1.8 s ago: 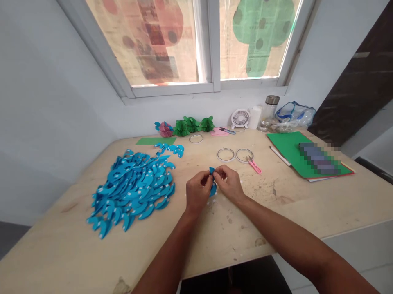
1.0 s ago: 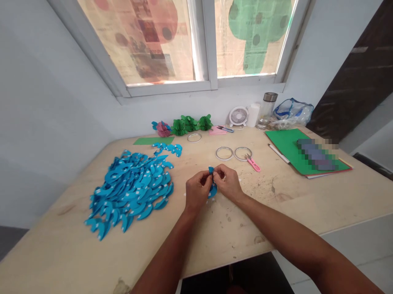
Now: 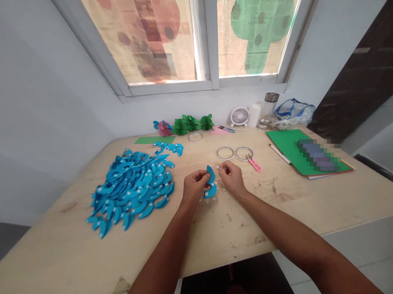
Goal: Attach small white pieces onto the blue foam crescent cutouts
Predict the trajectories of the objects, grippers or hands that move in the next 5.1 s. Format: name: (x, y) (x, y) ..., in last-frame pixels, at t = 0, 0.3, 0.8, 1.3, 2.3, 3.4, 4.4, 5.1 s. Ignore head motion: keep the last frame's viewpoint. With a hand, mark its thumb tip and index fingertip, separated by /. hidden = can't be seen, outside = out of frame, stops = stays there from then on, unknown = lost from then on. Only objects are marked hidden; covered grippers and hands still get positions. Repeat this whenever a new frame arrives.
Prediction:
blue foam crescent cutout: (211, 182) (207, 179) (204, 176) (206, 172) (206, 168) (210, 168) stops
left hand: (212, 175)/(212, 175) (206, 172)/(206, 171) (203, 170)/(202, 168) (205, 169)/(206, 168) (205, 172)/(206, 170) (207, 173)/(210, 172) stops
right hand: (220, 171)/(220, 174) (215, 177)/(216, 179) (211, 176)/(208, 179) (209, 174)/(209, 175) (215, 174)/(211, 175) (212, 175)/(214, 179) stops

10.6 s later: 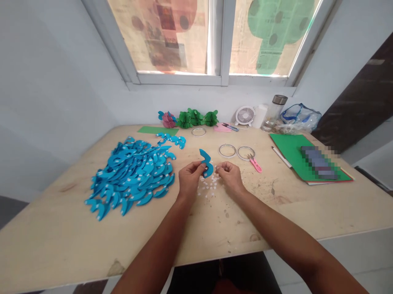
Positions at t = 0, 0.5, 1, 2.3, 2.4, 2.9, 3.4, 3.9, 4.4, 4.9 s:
blue foam crescent cutout: (207, 163) (205, 162) (205, 161) (217, 156) stops
left hand: (207, 165)/(206, 163) (205, 164)/(204, 162) (204, 163)/(204, 162) (210, 167)/(209, 163) (210, 167)/(210, 165) (211, 169)/(213, 165) (210, 170)/(213, 170) stops

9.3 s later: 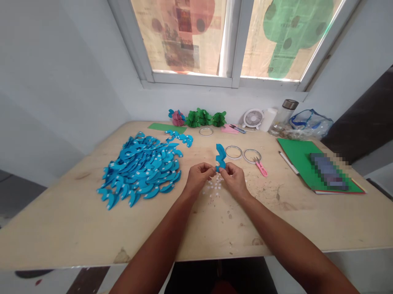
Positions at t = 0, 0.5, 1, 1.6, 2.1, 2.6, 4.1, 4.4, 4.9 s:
blue foam crescent cutout: hidden hidden hidden hidden hidden hidden hidden (155, 162) (218, 162)
left hand: (217, 169)/(216, 173) (214, 173)/(214, 175) (211, 173)/(212, 176) (209, 169)/(210, 172) (214, 168)/(216, 169) (219, 175)/(224, 168) (160, 169)/(158, 169) (160, 160)/(156, 158) (217, 165)/(214, 163)
right hand: (221, 170)/(226, 176) (220, 171)/(224, 177) (221, 167)/(224, 173) (221, 167)/(222, 173) (222, 166)/(222, 172) (224, 165)/(225, 170) (221, 169)/(225, 177) (221, 169)/(224, 176) (223, 165)/(223, 168)

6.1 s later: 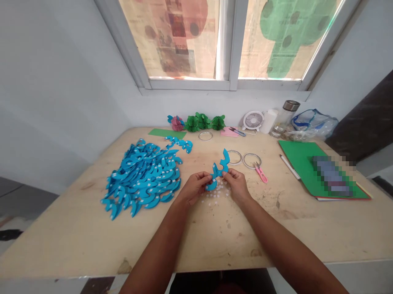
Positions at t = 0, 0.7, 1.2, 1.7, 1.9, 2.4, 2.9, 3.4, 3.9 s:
blue foam crescent cutout: (225, 162) (218, 165) (214, 168) stops
left hand: (214, 178)/(213, 180) (208, 173)/(208, 174) stops
right hand: (222, 173)/(222, 176) (217, 177)/(220, 183) (216, 180)/(218, 184) stops

